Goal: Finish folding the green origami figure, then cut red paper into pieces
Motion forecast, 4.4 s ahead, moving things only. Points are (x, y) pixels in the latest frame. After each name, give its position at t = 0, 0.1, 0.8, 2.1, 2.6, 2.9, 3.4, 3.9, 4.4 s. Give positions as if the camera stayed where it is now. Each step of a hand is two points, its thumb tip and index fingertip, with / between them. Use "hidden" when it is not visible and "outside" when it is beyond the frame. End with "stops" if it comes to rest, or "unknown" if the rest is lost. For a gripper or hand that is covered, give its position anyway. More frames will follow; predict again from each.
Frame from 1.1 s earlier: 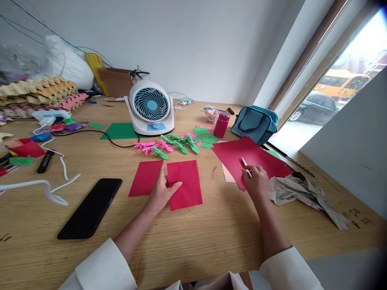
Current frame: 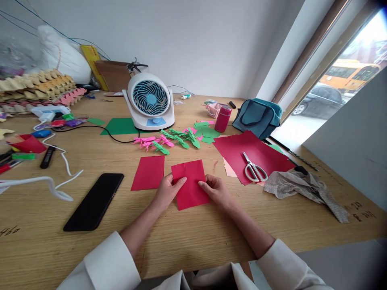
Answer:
red paper piece with crease: (190, 184) (190, 183) (206, 170) (201, 175) (199, 177) (200, 177) (199, 176) (198, 175) (196, 176)
left hand: (188, 177)/(186, 174) (187, 176)/(186, 174) (167, 193)/(172, 188) unknown
right hand: (199, 181)/(203, 188) (199, 182)/(204, 189) (214, 171)/(221, 179) (211, 176)/(218, 182) (209, 177)/(216, 183) (209, 178)/(216, 183) (209, 173)/(213, 182) stops

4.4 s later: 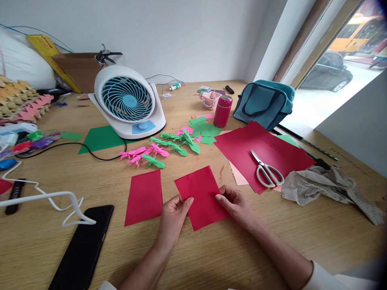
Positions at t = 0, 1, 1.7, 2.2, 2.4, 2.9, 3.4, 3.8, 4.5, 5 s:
red paper piece with crease: (201, 197) (202, 198) (200, 211) (205, 235) (205, 244) (206, 249) (204, 234) (199, 229) (199, 225) (227, 194)
left hand: (194, 199)/(191, 204) (190, 200)/(188, 206) (190, 201)/(189, 205) (190, 216)/(196, 207) (193, 222)/(202, 210) (192, 231)/(202, 215) (193, 212)/(197, 207) (194, 207)/(191, 209) (191, 207)/(191, 209) (189, 204)/(191, 205)
right hand: (216, 194)/(220, 201) (217, 193)/(221, 204) (217, 196)/(222, 204) (223, 202)/(219, 208) (225, 202)/(219, 208) (223, 205)/(219, 216) (220, 204)/(220, 216) (220, 202)/(224, 210) (217, 204)/(223, 209) (239, 179)/(241, 186)

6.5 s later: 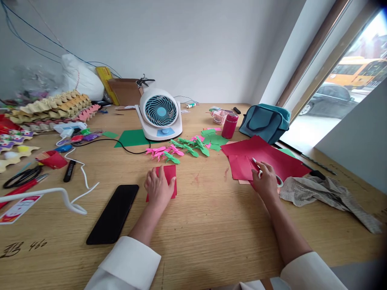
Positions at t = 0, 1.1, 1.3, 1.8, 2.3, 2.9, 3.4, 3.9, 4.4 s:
red paper piece with crease: (241, 168) (241, 168) (241, 168) (241, 168) (241, 168) (241, 168) (240, 162) (233, 165) (230, 163)
small stack of red paper rectangles: (163, 181) (191, 187) (191, 186) (189, 185) (188, 185) (165, 180) (160, 184) stops
left hand: (172, 177)/(162, 167) (201, 200)/(197, 181) (201, 199)/(197, 180) unknown
right hand: (254, 170)/(254, 162) (226, 182)/(222, 177) (235, 179)/(234, 171) (243, 175)/(242, 169) (239, 176)/(239, 167) (240, 167)/(240, 160) (233, 159)/(238, 153) (234, 160)/(238, 157) (231, 159)/(235, 160)

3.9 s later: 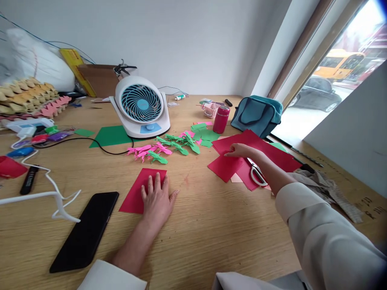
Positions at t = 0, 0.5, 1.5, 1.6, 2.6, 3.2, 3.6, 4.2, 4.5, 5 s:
red paper piece with crease: (225, 165) (221, 166) (203, 182) (203, 181) (197, 180) (194, 179) (189, 178) (192, 237) (181, 257) (191, 233)
red paper piece: hidden hidden hidden hidden (211, 182) (208, 178) (207, 178) (186, 173) (163, 181) (160, 183)
left hand: (174, 190)/(166, 177) (175, 188)/(169, 175) (179, 185)/(177, 190) (179, 185)/(177, 192) (173, 183)/(169, 193) (170, 181)/(165, 192) (170, 180)/(166, 191) (191, 203)/(196, 203) (195, 209)/(200, 210) (194, 204)/(200, 203)
right hand: (226, 157)/(230, 153) (222, 157)/(227, 157) (216, 174)/(214, 185) (216, 173)/(213, 184) (213, 179)/(215, 184) (211, 184)/(217, 190) (215, 180)/(218, 188) (205, 175)/(208, 180) (187, 178)/(186, 182) (182, 180)/(177, 180)

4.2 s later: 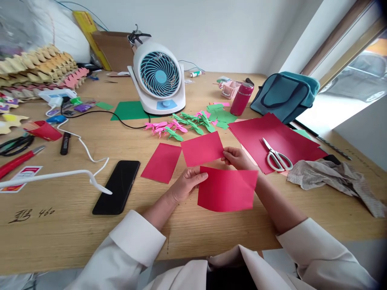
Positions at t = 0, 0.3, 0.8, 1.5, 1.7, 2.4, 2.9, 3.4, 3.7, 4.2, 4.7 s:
red paper piece with crease: (227, 189) (231, 200) (226, 191) (227, 190) (226, 192) (229, 207) (226, 205) (220, 183) (208, 165) (214, 161) (216, 167)
red paper piece: (203, 149) (180, 154) (176, 157) (178, 155) (175, 152) (153, 164) (154, 162) (163, 155) stops
left hand: (209, 175)/(212, 176) (212, 181)/(215, 183) (210, 176)/(215, 177) (210, 175)/(214, 176) (210, 176)/(214, 177) (210, 185)/(214, 185) (211, 186)/(215, 187) (203, 168)/(206, 166) (193, 159)/(191, 165) (202, 165)/(199, 164) (204, 168)/(202, 168)
right hand: (221, 154)/(223, 158) (203, 155)/(202, 158) (197, 156)/(191, 157) (197, 157)/(195, 157) (196, 155)/(195, 155) (175, 162)/(172, 160) (177, 159)/(175, 155) (194, 151)/(193, 155) (232, 152)/(223, 163) (229, 157)/(231, 159) (229, 161)/(228, 154)

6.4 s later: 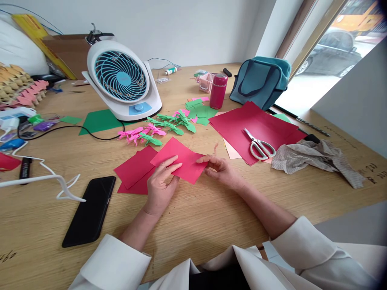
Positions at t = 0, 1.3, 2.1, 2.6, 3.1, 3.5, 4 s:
red paper piece with crease: (179, 160) (184, 187) (184, 188) (182, 187) (182, 184) (184, 183) (184, 181)
left hand: (179, 173)/(184, 165) (182, 172)/(180, 175) (179, 174)/(185, 179) (184, 174)/(183, 178) (182, 173)/(182, 176) stops
right hand: (202, 170)/(196, 163) (198, 186)/(196, 182) (196, 177)/(200, 178) (198, 174)/(200, 172) (199, 170)/(202, 168) (199, 170)/(202, 167) (200, 166)/(201, 162)

